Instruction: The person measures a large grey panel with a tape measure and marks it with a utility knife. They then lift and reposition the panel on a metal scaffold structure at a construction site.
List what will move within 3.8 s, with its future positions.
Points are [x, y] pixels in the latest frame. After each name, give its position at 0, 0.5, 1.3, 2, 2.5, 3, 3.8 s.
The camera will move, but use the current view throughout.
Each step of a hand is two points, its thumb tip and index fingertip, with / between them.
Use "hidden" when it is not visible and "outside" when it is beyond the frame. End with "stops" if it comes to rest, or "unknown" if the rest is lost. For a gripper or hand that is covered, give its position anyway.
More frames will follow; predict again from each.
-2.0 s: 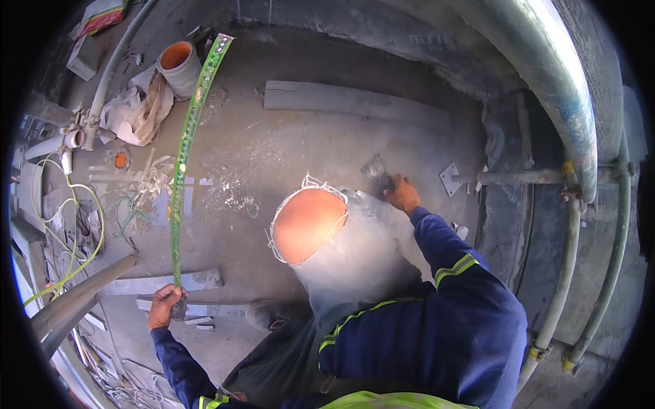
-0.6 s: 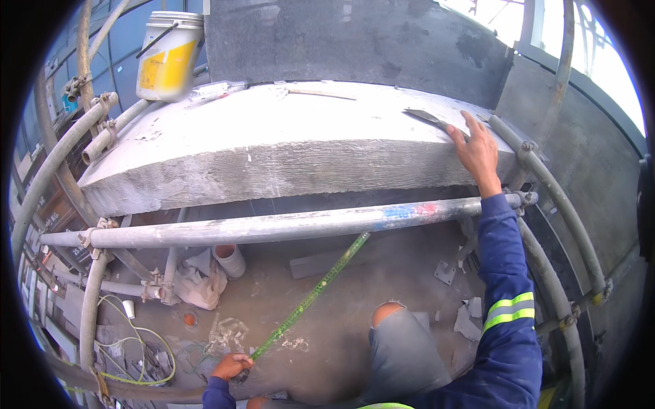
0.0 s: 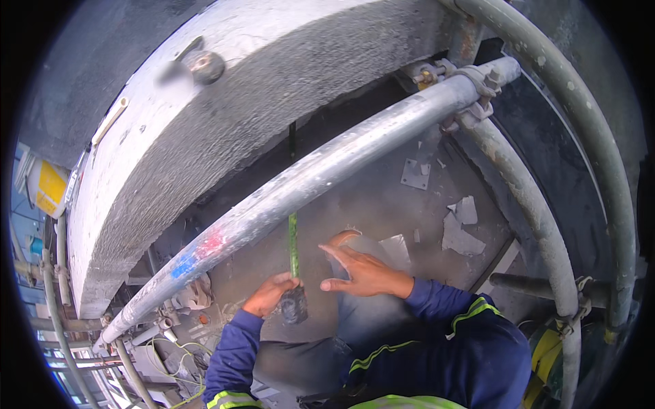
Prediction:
tape measure with green blade: [293, 305] [393, 245] [455, 267] [460, 299] [439, 309] [443, 315] [424, 258]
left hand: [296, 282]/[302, 284] [371, 233]/[366, 242] [417, 223]/[426, 222] [388, 101]/[386, 98] [360, 23]/[359, 23] [355, 30]/[355, 23] [360, 20]/[357, 22]
right hand: [325, 287]/[327, 247] [389, 260]/[385, 230] [446, 277]/[460, 249] [447, 330]/[466, 306] [426, 336]/[437, 315] unknown

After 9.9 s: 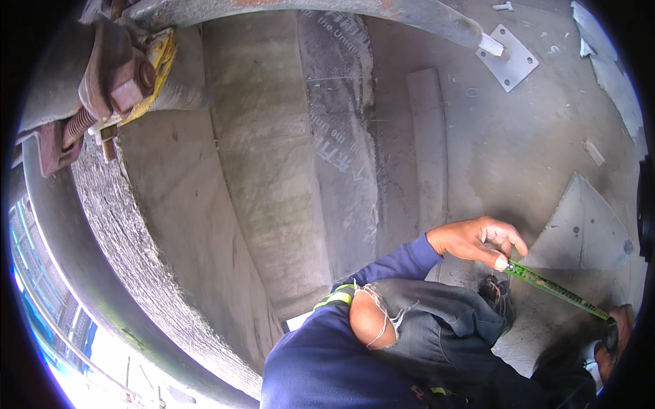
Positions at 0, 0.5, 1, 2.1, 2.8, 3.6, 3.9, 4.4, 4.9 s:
tape measure with green blade: [610, 335] [604, 327] hidden hidden hidden outside outside hidden hidden
left hand: [506, 270]/[523, 254] [492, 243]/[515, 227] [506, 204]/[512, 180] unknown

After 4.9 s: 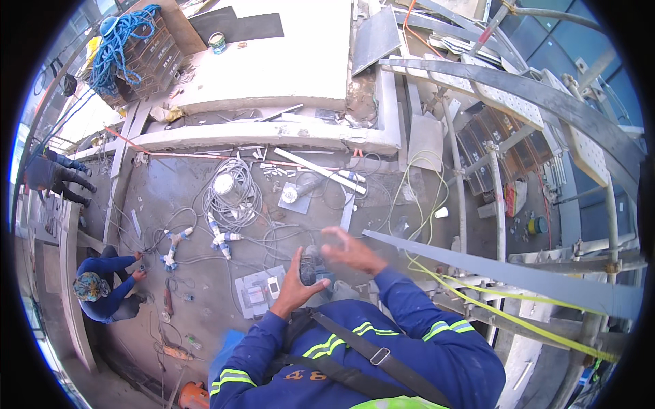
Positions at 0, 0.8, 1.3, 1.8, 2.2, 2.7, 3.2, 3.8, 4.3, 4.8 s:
tape measure with green blade: [308, 268] [303, 154] [319, 102] [332, 62] [319, 21] [314, 1] outside outside outside outside
utility knife: hidden hidden hidden [537, 151] [469, 102] [408, 72] [348, 7] outside outside [340, 7]
left hand: [330, 284]/[303, 249] [316, 162]/[303, 144] [330, 111]/[317, 95] [339, 66]/[335, 60] [331, 18]/[325, 25] outside/[319, 4] outside outside outside outside
right hand: [331, 245]/[330, 235] [497, 86]/[503, 97] [498, 86]/[512, 105] [531, 151]/[532, 158] [365, 167]/[367, 173] [404, 72]/[405, 74] [343, 4]/[346, 11] outside outside [341, 6]/[339, 7]

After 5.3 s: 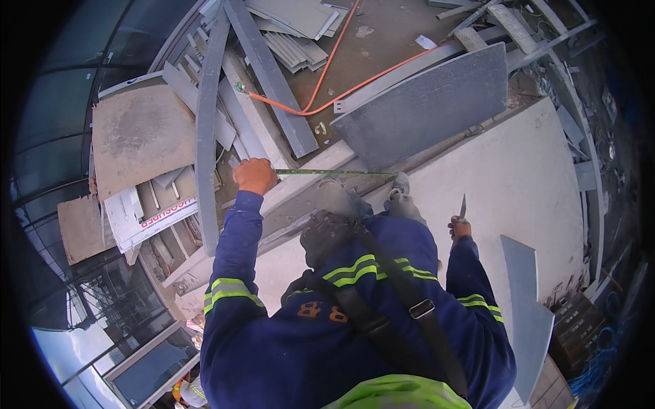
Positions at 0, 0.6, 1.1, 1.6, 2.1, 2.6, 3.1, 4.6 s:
tape measure with green blade: [258, 172] [282, 105] [310, 108] [358, 94] [359, 110] [351, 115] [329, 112] [325, 103]
utility knife: [462, 216] [387, 259] [369, 253] [394, 277] [356, 231] [347, 220] [358, 199] [340, 134]
left hand: [269, 173]/[263, 171] [285, 111]/[284, 108] [316, 119]/[311, 108] [362, 103]/[360, 95] [366, 120]/[367, 110] [357, 127]/[357, 115] [337, 122]/[333, 113] [334, 112]/[330, 108]
right hand: [451, 218]/[450, 219] [390, 248]/[388, 248] [368, 246]/[367, 245] [401, 269]/[402, 273] [363, 226]/[365, 235] [352, 215]/[352, 224] [358, 196]/[362, 199] [335, 139]/[341, 136]

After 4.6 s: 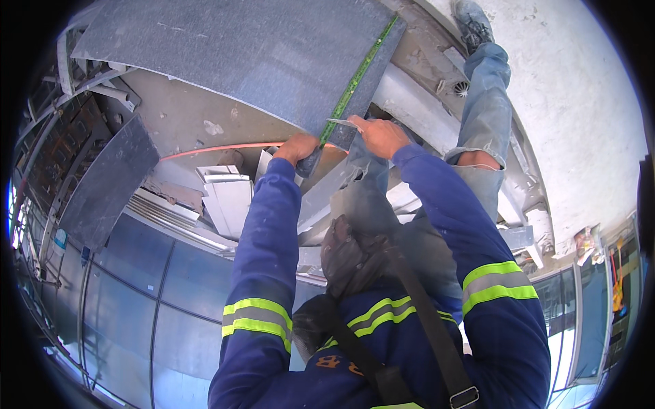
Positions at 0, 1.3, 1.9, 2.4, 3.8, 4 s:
utility knife: [350, 124] [342, 134] [341, 135] [341, 136] [353, 122] [346, 125]
left hand: [317, 143]/[313, 146] [320, 142]/[315, 148] [322, 135]/[315, 145] [321, 136]/[312, 144] [324, 136]/[316, 142] [321, 130]/[310, 138]
right hand: [363, 131]/[353, 120] [360, 148]/[348, 132] [361, 151]/[343, 129] [364, 151]/[347, 132] [370, 136]/[360, 119] [366, 138]/[352, 121]

